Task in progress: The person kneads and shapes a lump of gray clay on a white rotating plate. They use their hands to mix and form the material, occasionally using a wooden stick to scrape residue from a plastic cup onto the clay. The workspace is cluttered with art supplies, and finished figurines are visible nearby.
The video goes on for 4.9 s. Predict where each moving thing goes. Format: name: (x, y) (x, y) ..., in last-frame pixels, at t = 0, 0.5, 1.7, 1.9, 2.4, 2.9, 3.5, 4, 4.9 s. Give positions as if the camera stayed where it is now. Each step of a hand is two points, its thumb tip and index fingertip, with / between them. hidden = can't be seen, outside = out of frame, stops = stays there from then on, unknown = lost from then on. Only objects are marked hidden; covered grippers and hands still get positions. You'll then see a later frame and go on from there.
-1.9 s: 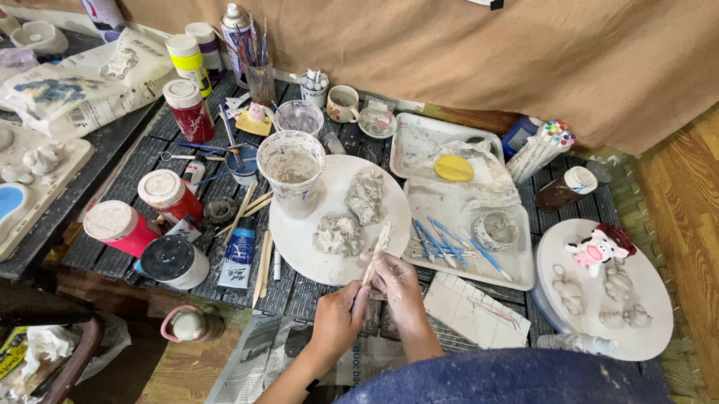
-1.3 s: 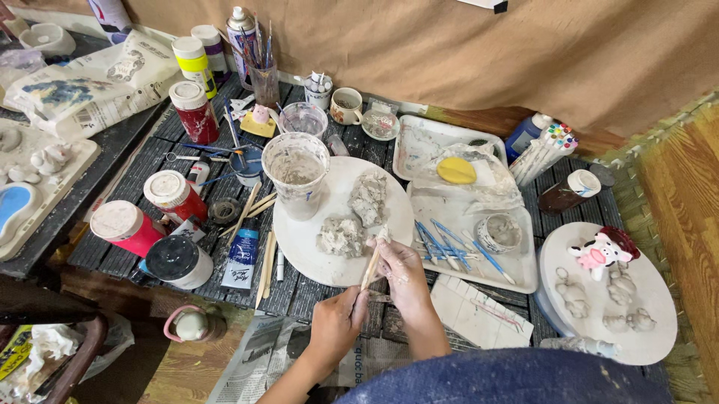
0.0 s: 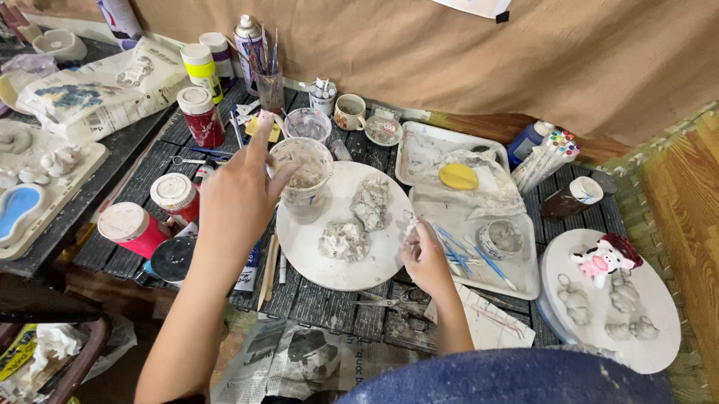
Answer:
gray clay lump: (344, 241) (344, 241) (358, 239) (362, 243) (364, 247) (357, 249) (376, 224) (375, 229) (380, 222)
left hand: (295, 168)/(266, 128) (341, 275)/(310, 245) (331, 270)/(342, 243) (345, 270)/(357, 247) (363, 268)/(363, 245) (341, 262)/(338, 241) (366, 243)/(365, 220) (384, 247)/(376, 205) (378, 239)/(372, 212)
right hand: (403, 246)/(409, 222) (371, 261)/(381, 235) (362, 272)/(373, 255) (364, 270)/(374, 252) (373, 268)/(375, 251) (376, 270)/(373, 260) (387, 240)/(396, 204) (386, 245)/(387, 222) (391, 226)/(394, 212)

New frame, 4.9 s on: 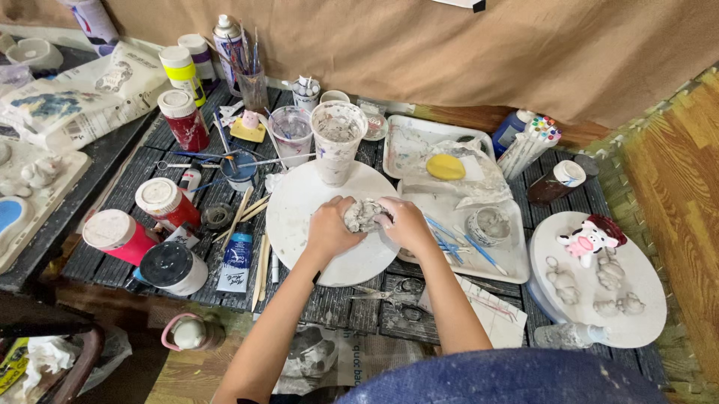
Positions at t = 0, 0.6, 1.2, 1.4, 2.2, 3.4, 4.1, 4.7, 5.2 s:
gray clay lump: (364, 215) (351, 213) (326, 220) (325, 221) (338, 220) (347, 213) (343, 219) (353, 217) (346, 216)
left hand: (364, 233)/(355, 206) (346, 242)/(317, 189) (324, 245)/(295, 207) (322, 242)/(295, 208) (313, 243)/(292, 212) (319, 242)/(286, 214) (313, 236)/(290, 209) (314, 238)/(290, 213) (318, 236)/(295, 213)
right hand: (376, 219)/(378, 205) (386, 215)/(400, 192) (330, 239)/(332, 199) (331, 237)/(330, 201) (331, 245)/(328, 220) (355, 216)/(374, 174) (332, 220)/(348, 211) (353, 234)/(368, 190) (331, 229)/(334, 216)

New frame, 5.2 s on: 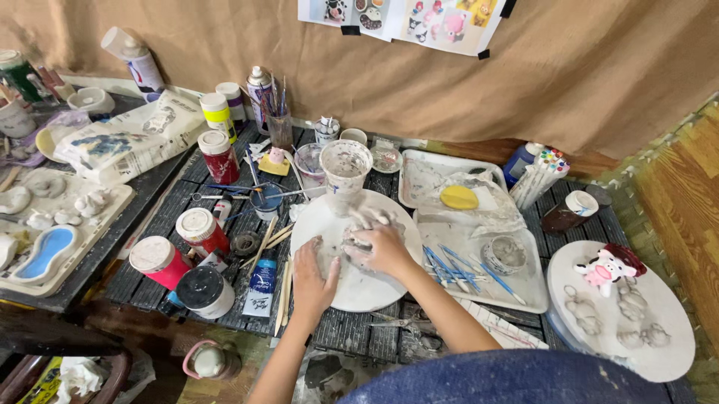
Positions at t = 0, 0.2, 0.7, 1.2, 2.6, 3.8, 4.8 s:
gray clay lump: (363, 240) (364, 240) (383, 242) (386, 236) (370, 248) (363, 238) (356, 246)
left hand: (337, 259)/(316, 237) (344, 267)/(331, 241) (378, 270)/(373, 221) (380, 247)/(376, 224) (371, 269)/(358, 233) (364, 234)/(357, 232) (296, 249)/(301, 229)
right hand: (349, 252)/(352, 240) (356, 260)/(356, 244) (386, 273)/(391, 264) (398, 253)/(396, 231) (376, 255)/(385, 225) (365, 219)/(367, 221) (333, 270)/(334, 238)

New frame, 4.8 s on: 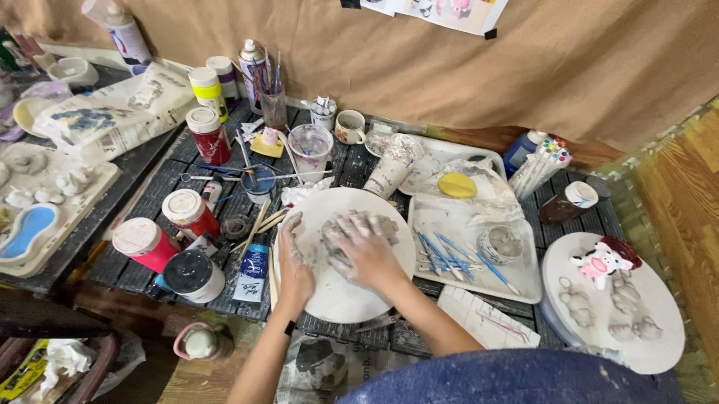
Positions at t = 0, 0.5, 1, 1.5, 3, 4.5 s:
gray clay lump: (355, 236) (351, 234) (361, 238) (355, 238) (370, 244) (360, 255)
left hand: (293, 238)/(299, 217) (280, 242)/(295, 224) (275, 238)/(295, 226) (289, 238)/(295, 228) (378, 262)/(361, 228) (395, 313)/(409, 289)
right hand: (331, 260)/(333, 227) (323, 236)/(327, 233) (343, 269)/(350, 255) (315, 250)/(342, 214) (372, 217)/(373, 220) (409, 234)/(400, 230)

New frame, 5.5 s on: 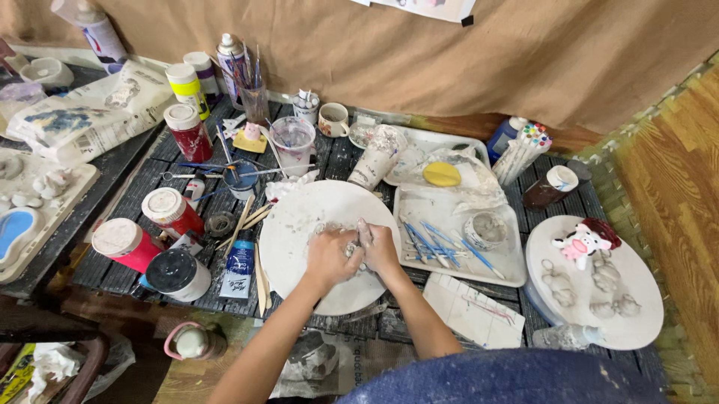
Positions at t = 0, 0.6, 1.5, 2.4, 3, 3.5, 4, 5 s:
gray clay lump: (348, 245) (342, 246) (337, 247) (331, 250) (329, 245) (352, 243) (353, 254) (343, 248)
left hand: (360, 252)/(359, 239) (275, 250)/(264, 223) (306, 272)/(293, 234) (314, 274)/(291, 246) (313, 269)/(292, 243) (365, 274)/(352, 230) (363, 268)/(352, 237) (331, 284)/(309, 243)
right hand: (361, 223)/(361, 239) (374, 235)/(386, 207) (365, 243)/(362, 227) (323, 267)/(323, 236) (314, 267)/(318, 233) (367, 219)/(356, 211) (358, 231)/(357, 236) (422, 199)/(397, 193)

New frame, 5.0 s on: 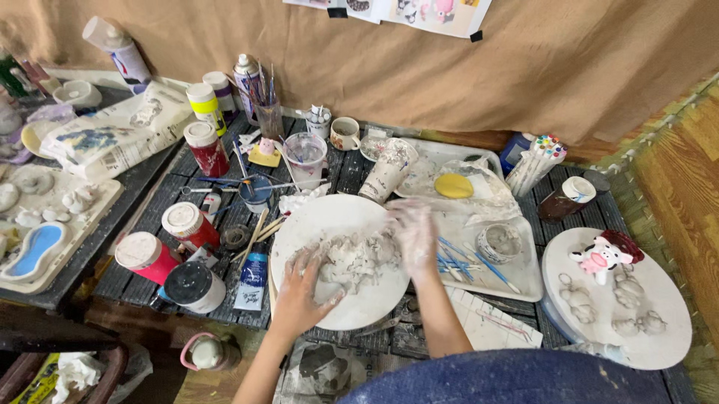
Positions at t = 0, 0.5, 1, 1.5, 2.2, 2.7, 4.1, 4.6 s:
left hand: (340, 293)/(319, 252) (340, 290)/(316, 251) (338, 291)/(312, 252) (335, 285)/(306, 245) (320, 287)/(301, 247) (319, 283)/(302, 250) (313, 278)/(300, 250) (322, 287)/(312, 257)
right hand: (431, 208)/(406, 203) (379, 246)/(371, 228) (382, 214)/(374, 205) (359, 231)/(356, 235) (351, 286)/(350, 247) (344, 297)/(323, 252) (336, 284)/(337, 240) (337, 251)/(339, 241)

